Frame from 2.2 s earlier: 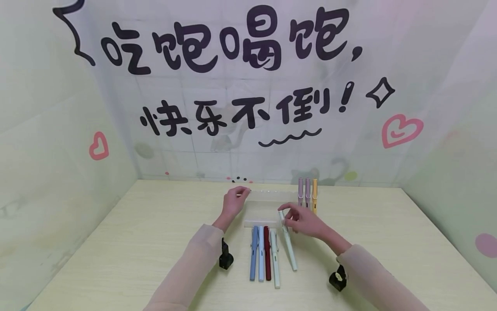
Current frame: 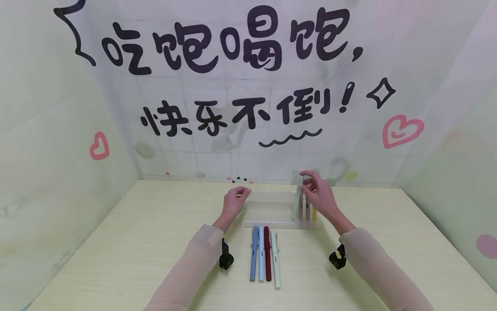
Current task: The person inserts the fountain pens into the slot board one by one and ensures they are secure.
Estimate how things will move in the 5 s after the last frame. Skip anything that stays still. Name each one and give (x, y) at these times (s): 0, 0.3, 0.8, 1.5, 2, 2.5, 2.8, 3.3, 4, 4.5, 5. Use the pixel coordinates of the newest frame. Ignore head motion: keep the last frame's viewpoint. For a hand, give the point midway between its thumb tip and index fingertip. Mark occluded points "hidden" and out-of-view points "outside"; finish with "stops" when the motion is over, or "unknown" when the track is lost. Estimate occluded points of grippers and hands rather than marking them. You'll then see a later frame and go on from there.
right hand: (293, 180) (290, 182) (287, 184) (287, 184) (287, 184) (287, 184) (287, 183) (281, 200) (269, 231) (264, 235) (265, 240)

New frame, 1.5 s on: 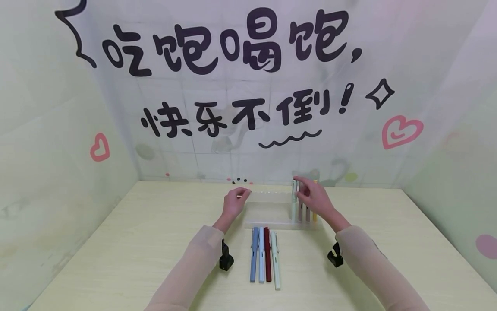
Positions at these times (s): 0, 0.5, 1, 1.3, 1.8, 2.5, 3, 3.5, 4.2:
mint green fountain pen: (276, 260) (276, 260) (276, 260) (276, 260) (276, 260) (276, 260) (277, 261) (283, 264) (287, 266)
right hand: (287, 185) (286, 185) (287, 184) (287, 184) (281, 201) (269, 231) (264, 235) (266, 240) (266, 242)

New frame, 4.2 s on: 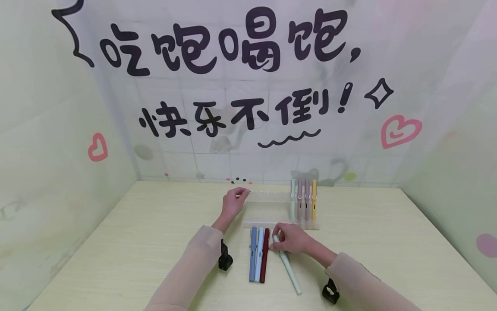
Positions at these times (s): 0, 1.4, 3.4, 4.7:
mint green fountain pen: (287, 265) (291, 231) (289, 196) (285, 201)
right hand: (266, 242) (275, 205) (280, 174) (276, 183)

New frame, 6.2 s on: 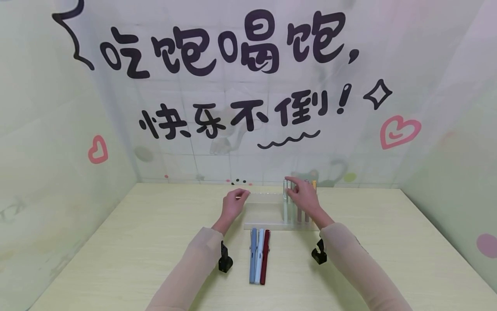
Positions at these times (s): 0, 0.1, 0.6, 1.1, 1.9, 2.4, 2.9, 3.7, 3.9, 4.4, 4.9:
dark red fountain pen: (265, 257) (265, 257) (265, 257) (265, 257) (265, 257) (265, 257) (267, 259) (266, 262) (270, 263) (285, 260) (288, 254)
right hand: (278, 183) (279, 183) (280, 187) (275, 203) (264, 227) (260, 233) (260, 237) (260, 240) (261, 240) (265, 239) (265, 234)

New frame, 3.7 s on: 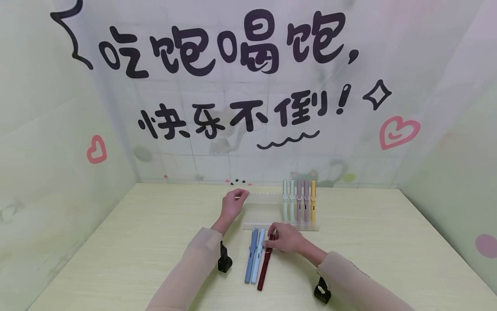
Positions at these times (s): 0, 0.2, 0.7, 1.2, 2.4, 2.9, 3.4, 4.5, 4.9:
dark red fountain pen: (266, 263) (270, 264) (285, 261) (288, 254) (280, 229) (279, 218) (278, 205) stops
right hand: (259, 241) (261, 240) (264, 240) (265, 234) (267, 207) (268, 195) (269, 184) (273, 184) (272, 189)

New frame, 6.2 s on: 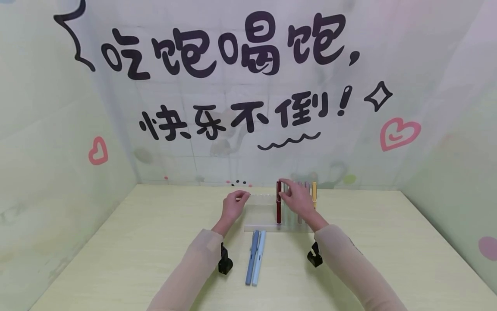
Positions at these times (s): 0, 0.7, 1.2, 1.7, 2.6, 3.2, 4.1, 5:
light blue fountain pen: (259, 258) (259, 258) (259, 258) (259, 258) (259, 258) (258, 260) (266, 265) (272, 260)
right hand: (273, 186) (273, 186) (267, 202) (261, 217) (255, 235) (255, 237) (256, 241) (259, 234)

